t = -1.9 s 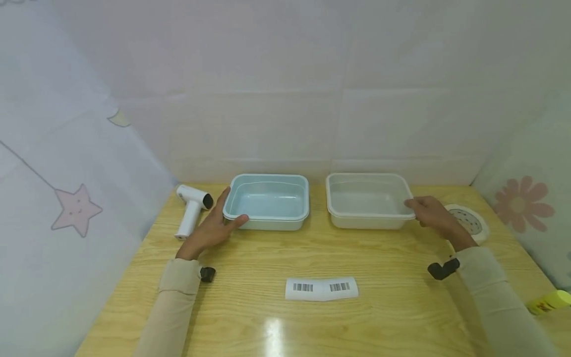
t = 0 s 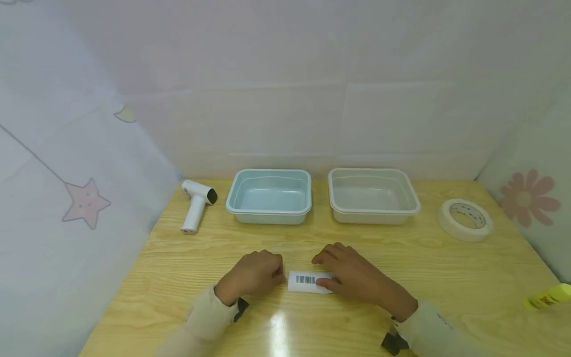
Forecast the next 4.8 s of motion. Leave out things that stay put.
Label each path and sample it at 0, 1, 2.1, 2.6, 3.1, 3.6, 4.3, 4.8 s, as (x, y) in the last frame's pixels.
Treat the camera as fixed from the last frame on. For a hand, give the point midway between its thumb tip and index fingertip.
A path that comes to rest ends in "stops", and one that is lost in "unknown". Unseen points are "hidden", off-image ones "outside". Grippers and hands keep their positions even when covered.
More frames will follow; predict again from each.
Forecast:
white barcode sticker: (306, 281) (311, 277) (316, 268) (310, 268) (311, 264) (312, 259) (323, 245) (313, 226)
glossy white backing paper: hidden hidden hidden hidden hidden hidden (297, 259) (304, 312)
left hand: (275, 281) (286, 266) (296, 263) (298, 264) (301, 265) (297, 259) (278, 263) (275, 283)
right hand: (309, 274) (308, 266) (302, 265) (302, 267) (302, 267) (308, 256) (328, 243) (322, 228)

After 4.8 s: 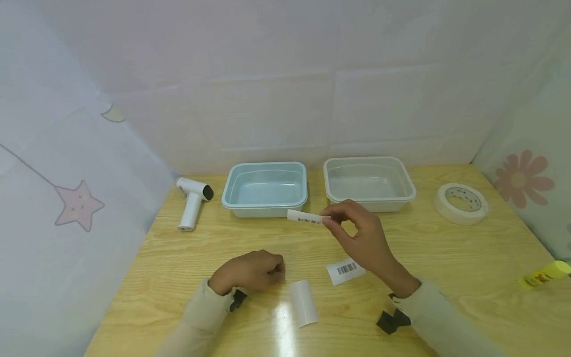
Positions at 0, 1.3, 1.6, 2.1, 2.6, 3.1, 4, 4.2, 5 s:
white barcode sticker: (308, 218) (266, 220) (264, 219) (265, 215) (264, 212) stops
left hand: (274, 276) (244, 219) (243, 218) (243, 216) (244, 215) (244, 213) (246, 215) (250, 216) (230, 203)
right hand: (317, 220) (270, 216) (269, 216) (270, 212) stops

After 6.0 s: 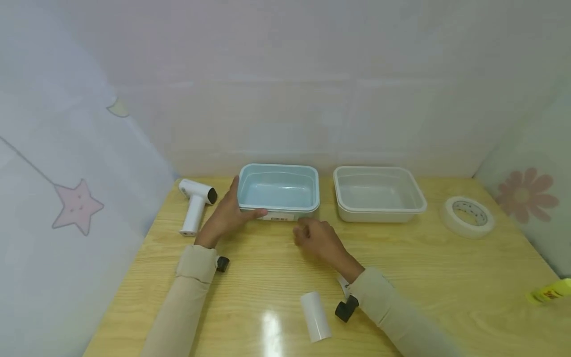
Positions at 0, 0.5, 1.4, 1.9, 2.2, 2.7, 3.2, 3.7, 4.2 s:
right hand: (288, 232) (284, 223) (281, 220) (280, 218) (281, 217) (283, 216) (284, 216) (266, 225) (267, 223)

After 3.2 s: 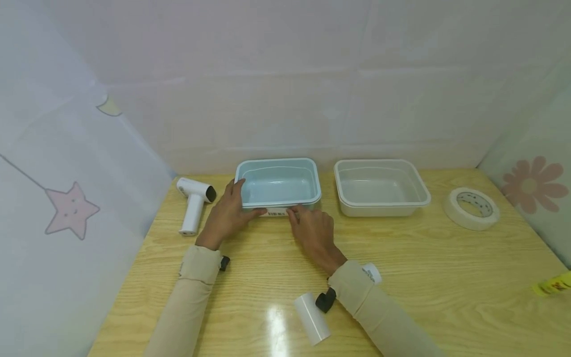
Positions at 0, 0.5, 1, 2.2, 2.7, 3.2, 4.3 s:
right hand: (285, 213) (266, 223) (267, 221) (264, 217) (286, 213) (284, 212) (338, 251)

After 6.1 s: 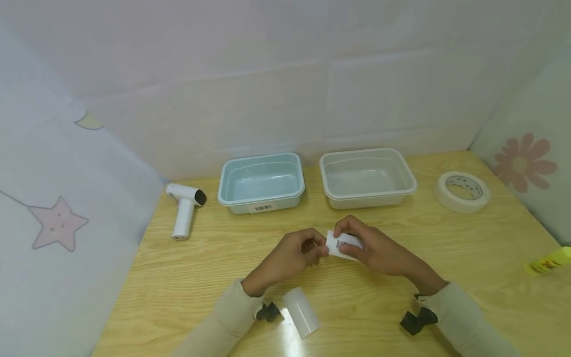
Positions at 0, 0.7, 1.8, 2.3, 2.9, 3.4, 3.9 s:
white barcode sticker: (344, 245) (347, 240) (351, 242) (349, 241) (339, 253) (375, 233) (382, 201)
glossy white backing paper: hidden hidden hidden hidden (329, 263) (334, 258) (334, 300)
left hand: (321, 251) (318, 245) (316, 245) (316, 243) (315, 247) (317, 263) (311, 278)
right hand: (330, 244) (333, 238) (330, 238) (327, 239) (321, 247) (361, 221) (387, 197)

